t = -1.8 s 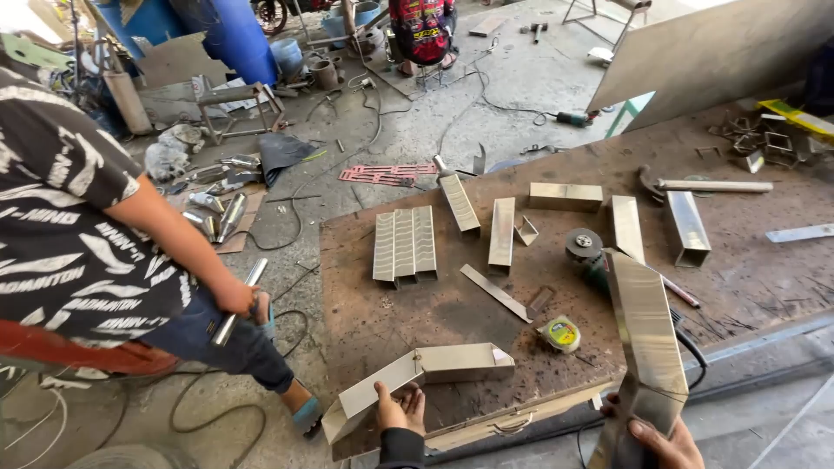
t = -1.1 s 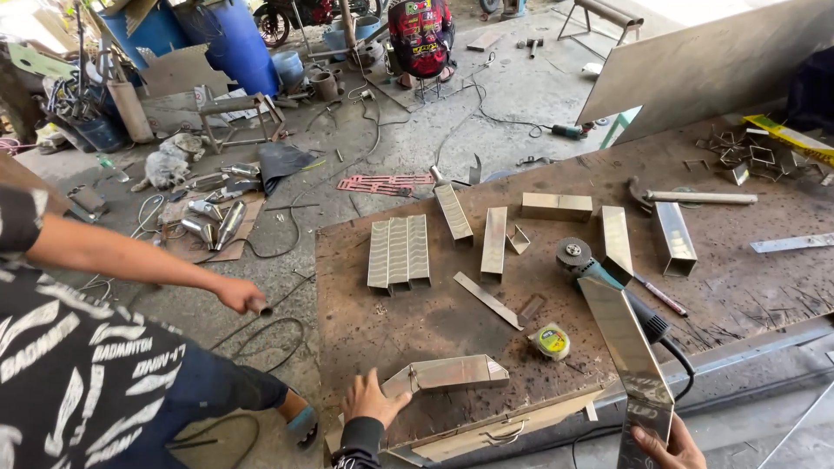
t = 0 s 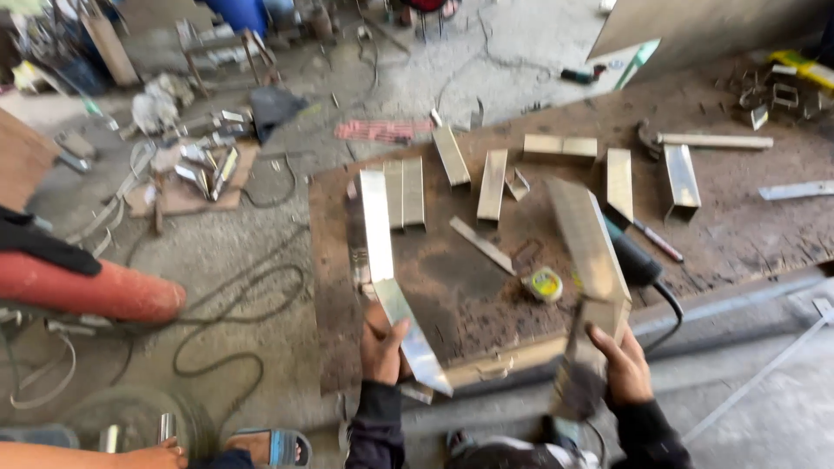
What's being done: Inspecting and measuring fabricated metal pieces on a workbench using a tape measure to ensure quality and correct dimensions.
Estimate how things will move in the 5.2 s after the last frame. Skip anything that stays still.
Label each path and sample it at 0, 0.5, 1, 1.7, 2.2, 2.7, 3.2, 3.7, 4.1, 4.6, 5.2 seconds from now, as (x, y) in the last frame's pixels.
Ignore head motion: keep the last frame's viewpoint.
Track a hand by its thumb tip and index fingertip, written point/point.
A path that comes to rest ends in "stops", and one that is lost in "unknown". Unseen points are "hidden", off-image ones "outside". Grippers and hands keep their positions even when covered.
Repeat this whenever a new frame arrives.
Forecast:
bent welded steel tube: (383, 280) (398, 300) (376, 293) (398, 307) (400, 304) (395, 298) stops
bent welded steel tube: (601, 297) (500, 276) (515, 279) (505, 283) (502, 281) (499, 271) stops
left hand: (404, 322)/(390, 301) (421, 330)/(388, 317) (406, 324)/(379, 317) (434, 343)/(398, 326) (435, 340)/(398, 325) (430, 332)/(394, 317) (428, 332)/(391, 317) (429, 336)/(391, 318) (427, 339)/(394, 321) (427, 338)/(393, 319) (419, 344)/(394, 321)
right hand: (594, 330)/(593, 311) (500, 306)/(501, 288) (511, 306)/(512, 288) (500, 309)/(501, 292) (498, 311)/(498, 292) (493, 296)/(494, 286) (493, 300)/(494, 290) (496, 299)/(497, 285) (496, 299)/(497, 285) (496, 302)/(496, 289) (496, 309)/(489, 282)

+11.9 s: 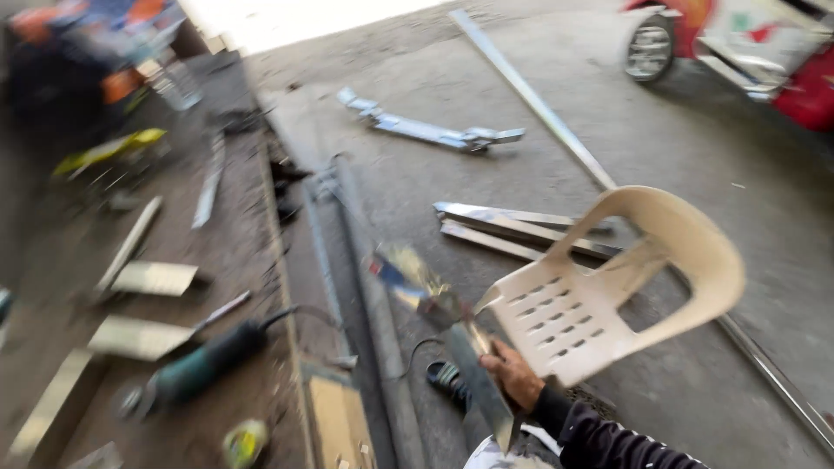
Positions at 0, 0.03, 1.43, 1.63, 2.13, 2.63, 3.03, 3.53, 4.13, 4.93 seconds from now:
bent welded steel tube: (450, 317) (446, 312) outside outside outside outside outside outside outside outside
right hand: (480, 360)/(471, 341) (477, 362)/(467, 339) outside outside outside outside outside outside outside outside

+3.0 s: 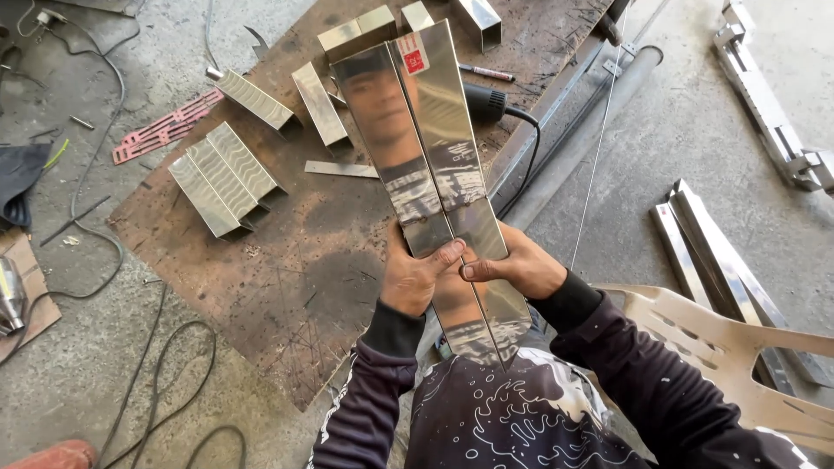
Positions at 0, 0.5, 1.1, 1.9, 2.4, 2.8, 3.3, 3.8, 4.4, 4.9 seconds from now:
bent welded steel tube: (420, 215) (422, 214) (419, 196) (389, 166) (403, 175) (412, 207) (427, 238) (444, 253) (439, 257) (417, 233)
bent welded steel tube: (465, 201) (464, 202) (466, 186) (448, 151) (456, 155) (461, 179) (467, 208) (473, 221) (464, 231) (449, 216)
left hand: (463, 243)/(425, 217) (469, 237)/(432, 215) (469, 222)/(429, 201) (447, 177)/(417, 170) (452, 194)/(409, 167) (462, 226)/(407, 190) (462, 248)/(422, 215) (470, 273)/(418, 239) (467, 272)/(418, 244) (453, 254)/(410, 225)
right hand: (451, 274)/(448, 241) (448, 273)/(446, 240) (449, 259)/(449, 231) (428, 227)/(438, 206) (440, 244)/(437, 210) (440, 262)/(436, 215) (454, 289)/(427, 252) (456, 311)/(424, 273) (453, 310)/(422, 268) (441, 296)/(443, 264)

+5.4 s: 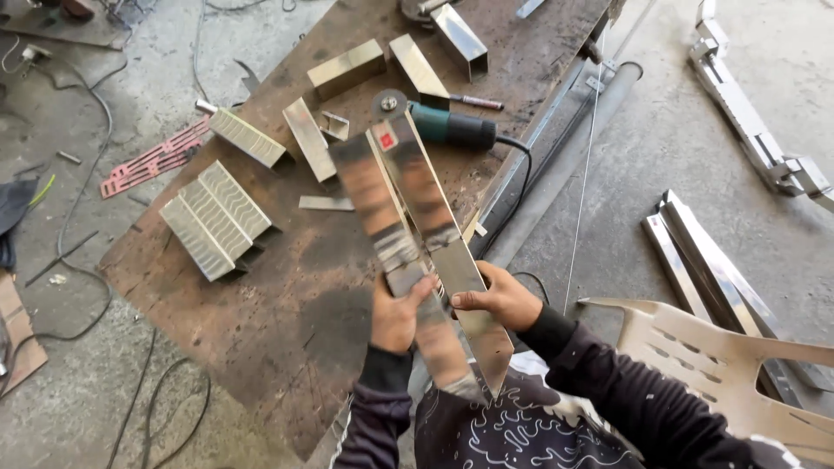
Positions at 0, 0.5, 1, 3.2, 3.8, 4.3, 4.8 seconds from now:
bent welded steel tube: (401, 261) (336, 288) (386, 280) (514, 38) stops
bent welded steel tube: (443, 242) (567, 103) (521, 26) (514, 33) stops
bunch of three short steel tubes: (215, 220) (215, 220) (215, 220) (209, 205) (207, 217) (258, 279) (328, 335)
left hand: (438, 275)/(408, 261) (367, 310)/(324, 318) (416, 288)/(403, 308) (264, 183)/(229, 197) (244, 192)/(185, 208) (307, 283)/(244, 265) (371, 375)/(329, 321)
right hand: (449, 298)/(452, 275) (561, 135)/(577, 118) (521, 47)/(539, 28) unknown

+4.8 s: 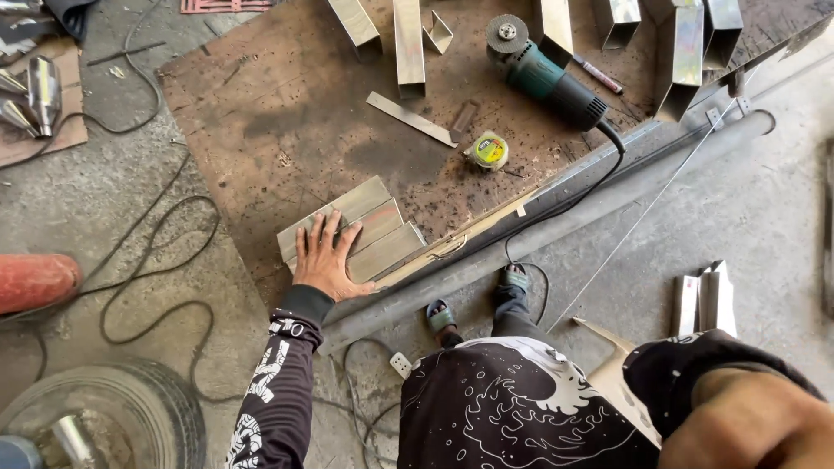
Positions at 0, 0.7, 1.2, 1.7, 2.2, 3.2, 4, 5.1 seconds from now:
bunch of three short steel tubes: (351, 236) (346, 227) (346, 228) (346, 228) (351, 221) (354, 218) (356, 217) (369, 197)
short mitred steel tube: (555, 26) (555, 26) (555, 26) (555, 26) (555, 26) (555, 26) (555, 26) (548, 2)
left hand: (374, 290)/(357, 223) (397, 251)/(364, 200) (243, 319)/(238, 307) (152, 270)/(114, 226) (378, 217)/(333, 189) (381, 220)/(336, 191) (384, 218)/(338, 190) (516, 236)/(502, 231)
right hand: (694, 446)/(711, 441) (513, 291)/(513, 275) (585, 352)/(583, 349) (577, 331)/(574, 326) (575, 339)/(573, 335) (565, 341)/(565, 335) (579, 316)/(578, 312) outside/(564, 3)

